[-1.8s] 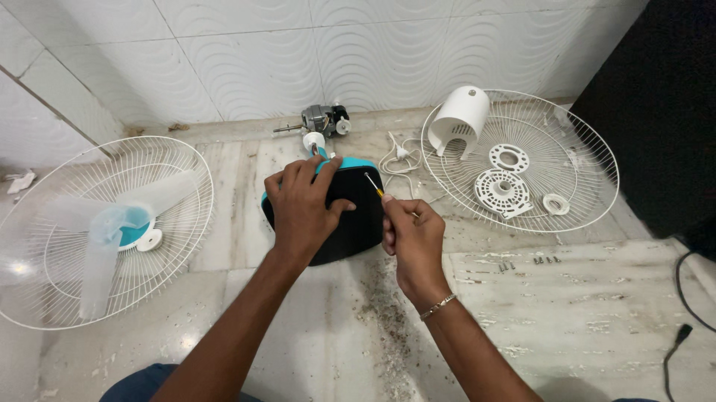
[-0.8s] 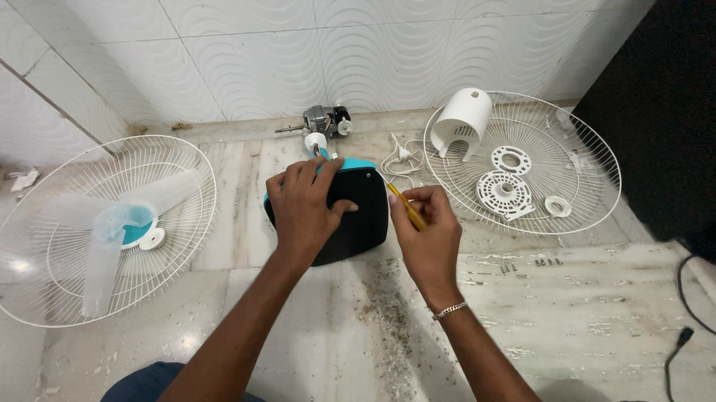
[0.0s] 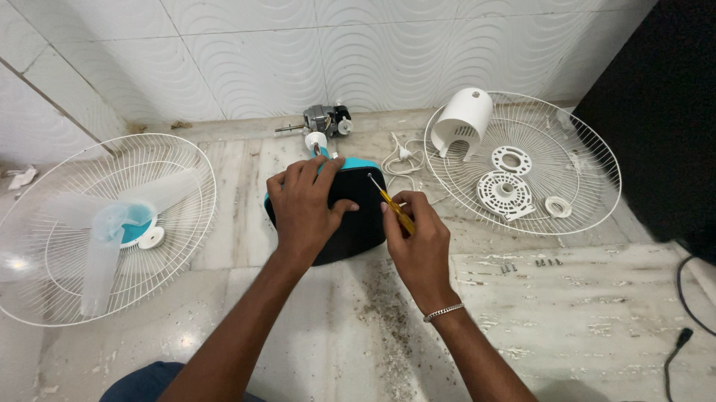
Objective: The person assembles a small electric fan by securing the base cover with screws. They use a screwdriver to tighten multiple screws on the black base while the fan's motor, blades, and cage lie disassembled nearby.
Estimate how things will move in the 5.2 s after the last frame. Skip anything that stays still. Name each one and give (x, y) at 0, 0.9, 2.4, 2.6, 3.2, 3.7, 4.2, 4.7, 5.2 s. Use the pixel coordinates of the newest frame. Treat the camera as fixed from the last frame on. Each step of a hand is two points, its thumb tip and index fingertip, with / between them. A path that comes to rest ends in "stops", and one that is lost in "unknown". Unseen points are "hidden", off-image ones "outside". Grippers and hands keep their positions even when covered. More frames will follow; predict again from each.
teal fan stand with black base cover: (336, 198) (337, 197) (341, 195) (342, 194) (342, 191) (343, 189) (337, 191) (324, 194) (320, 193)
yellow screwdriver: (393, 207) (389, 209) (474, 276) stops
small silver screw: hidden hidden hidden hidden hidden (506, 240) (477, 239) (445, 238) (409, 237)
left hand: (356, 208)/(339, 160) (355, 207)/(342, 159) (360, 209)/(342, 161) (359, 208)/(342, 160) (358, 207)/(341, 158) (357, 205)/(343, 158) (319, 205)/(307, 158) (298, 216)/(275, 177) (294, 214)/(266, 181)
right hand: (386, 205)/(396, 201) (382, 203)/(391, 216) (478, 260)/(486, 252) (515, 249)/(519, 242) (517, 268)/(521, 264) (504, 244)/(510, 237) (466, 238)/(474, 234) (441, 254)/(445, 248) (412, 245)/(411, 237)

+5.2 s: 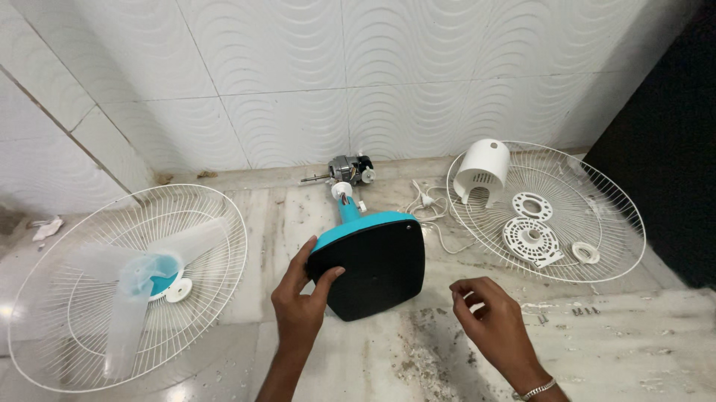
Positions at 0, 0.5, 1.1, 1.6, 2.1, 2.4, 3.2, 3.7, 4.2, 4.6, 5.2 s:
teal fan stand with black base cover: (365, 248) (368, 246) (383, 243) stops
small silver screw: (452, 290) (374, 271) (350, 259) (343, 263) hidden hidden (345, 267) hidden hidden hidden hidden
left hand: (340, 269)/(314, 237) (339, 273)/(318, 233) (349, 271)/(335, 237) (346, 274)/(335, 238) (344, 273)/(337, 239) (345, 274)/(336, 240) (345, 275)/(336, 241) (348, 276)/(337, 240) stops
right hand: (456, 299)/(453, 290) (378, 278)/(376, 265) (355, 268)/(357, 259) (349, 270)/(351, 260) (343, 268)/(350, 265) (343, 266)/(353, 268) (342, 274)/(353, 269) (346, 273)/(351, 265) (344, 269)/(353, 269) stops

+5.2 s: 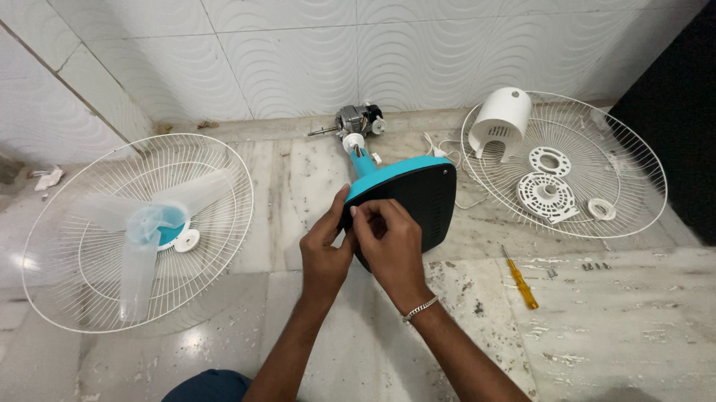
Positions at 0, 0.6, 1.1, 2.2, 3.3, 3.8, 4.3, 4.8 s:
yellow screwdriver: (519, 280) (519, 280) (519, 280) (519, 280) (519, 280) (513, 271) (510, 265) (508, 240)
right hand: (354, 211)/(360, 210) (350, 216)/(364, 208) (352, 216)/(357, 209) (362, 208)/(363, 207) (374, 238)/(389, 217) (502, 259)/(516, 249) (513, 276)/(512, 257) (508, 254)/(512, 239)

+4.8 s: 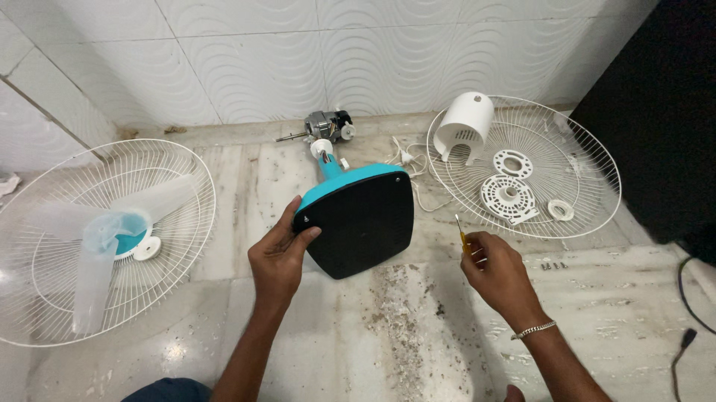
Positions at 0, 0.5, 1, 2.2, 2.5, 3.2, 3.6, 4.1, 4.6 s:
teal fan stand with black base cover: (354, 204) (369, 209) (385, 197) stops
yellow screwdriver: (464, 243) (447, 238) (388, 237) (367, 241) (367, 241) (356, 234) (356, 234) (374, 236) (369, 240)
small silver screw: (305, 219) (305, 219) (305, 219) (336, 212) stops
left hand: (316, 231)/(296, 199) (330, 231)/(315, 198) (351, 224)/(335, 189) (345, 227)/(329, 193) stops
right hand: (465, 256)/(470, 242) (442, 247)/(445, 226) (383, 247)/(390, 227) (369, 253)/(369, 237) (369, 253)/(369, 236) (363, 255)/(363, 236) (368, 240)/(365, 251) (369, 245)/(377, 227) (367, 246)/(373, 233)

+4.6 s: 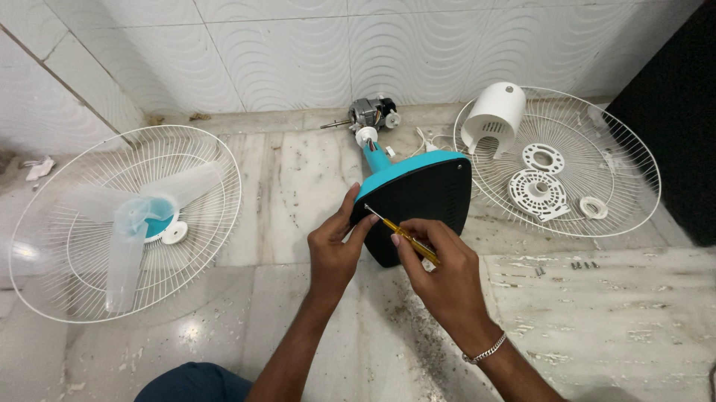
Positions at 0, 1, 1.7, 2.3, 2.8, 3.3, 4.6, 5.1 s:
yellow screwdriver: (404, 236) (393, 238) (395, 213) (414, 226) (397, 238) (396, 236) (390, 225) (393, 226)
right hand: (397, 241)/(404, 228) (386, 242)/(399, 242) (406, 215)/(410, 222) (409, 230)/(418, 217) (392, 244)/(403, 237) (390, 243)/(399, 232) (400, 230)/(402, 238) (406, 231)/(405, 233)

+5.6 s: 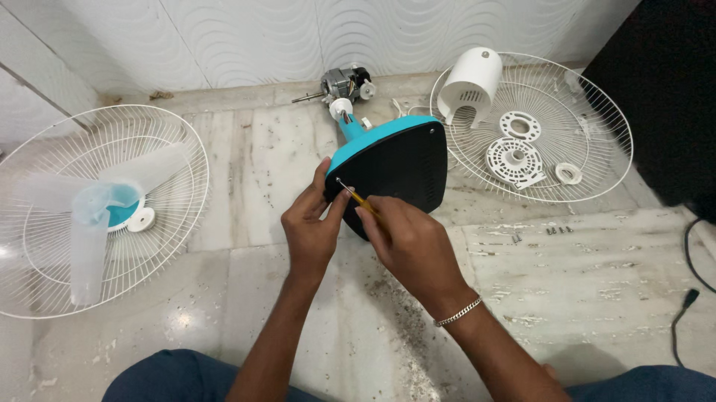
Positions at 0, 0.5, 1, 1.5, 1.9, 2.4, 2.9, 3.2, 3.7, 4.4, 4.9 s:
yellow screwdriver: (365, 205) (360, 202) (384, 201) (372, 211) (371, 212) (369, 213) (368, 213) (368, 210) (363, 205) (376, 208) (372, 213)
right hand: (361, 217)/(372, 203) (366, 206)/(367, 222) (376, 202)/(383, 197) (365, 215)/(373, 202) (365, 217)/(372, 203) (363, 219)/(372, 206) (360, 220)/(371, 215) (360, 216)/(375, 214) (362, 209)/(365, 216) (369, 212)/(378, 202) (364, 218)/(373, 207)

